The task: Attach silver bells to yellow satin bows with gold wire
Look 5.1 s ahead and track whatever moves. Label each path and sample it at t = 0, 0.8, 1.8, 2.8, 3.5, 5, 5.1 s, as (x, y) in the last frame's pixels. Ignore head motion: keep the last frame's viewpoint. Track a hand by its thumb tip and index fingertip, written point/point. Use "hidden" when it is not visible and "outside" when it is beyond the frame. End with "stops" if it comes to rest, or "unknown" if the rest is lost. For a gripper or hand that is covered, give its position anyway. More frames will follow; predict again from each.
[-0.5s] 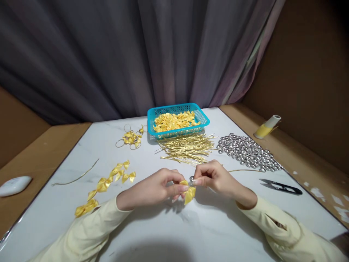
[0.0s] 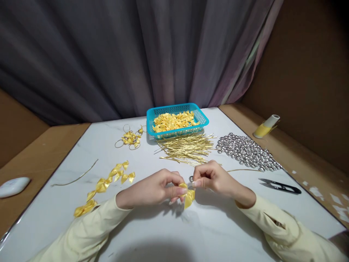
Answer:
yellow satin bow: (188, 194) (189, 184) (187, 175) (177, 156) (172, 154) (181, 157) (174, 153)
silver bell on gold loop: (191, 179) (191, 178) hidden (184, 188) (190, 208) (174, 195) (174, 193)
left hand: (190, 190)/(183, 205) (186, 183)/(186, 195) (184, 174)/(179, 189) (170, 164)/(178, 167) (165, 162)/(174, 161) (173, 165)/(185, 167) (170, 162)/(182, 167)
right hand: (192, 185)/(200, 189) (197, 180)/(195, 186) (194, 175)/(187, 174) (177, 170)/(168, 166) (178, 166)/(162, 160) (177, 172)/(182, 181) (177, 175)/(182, 183)

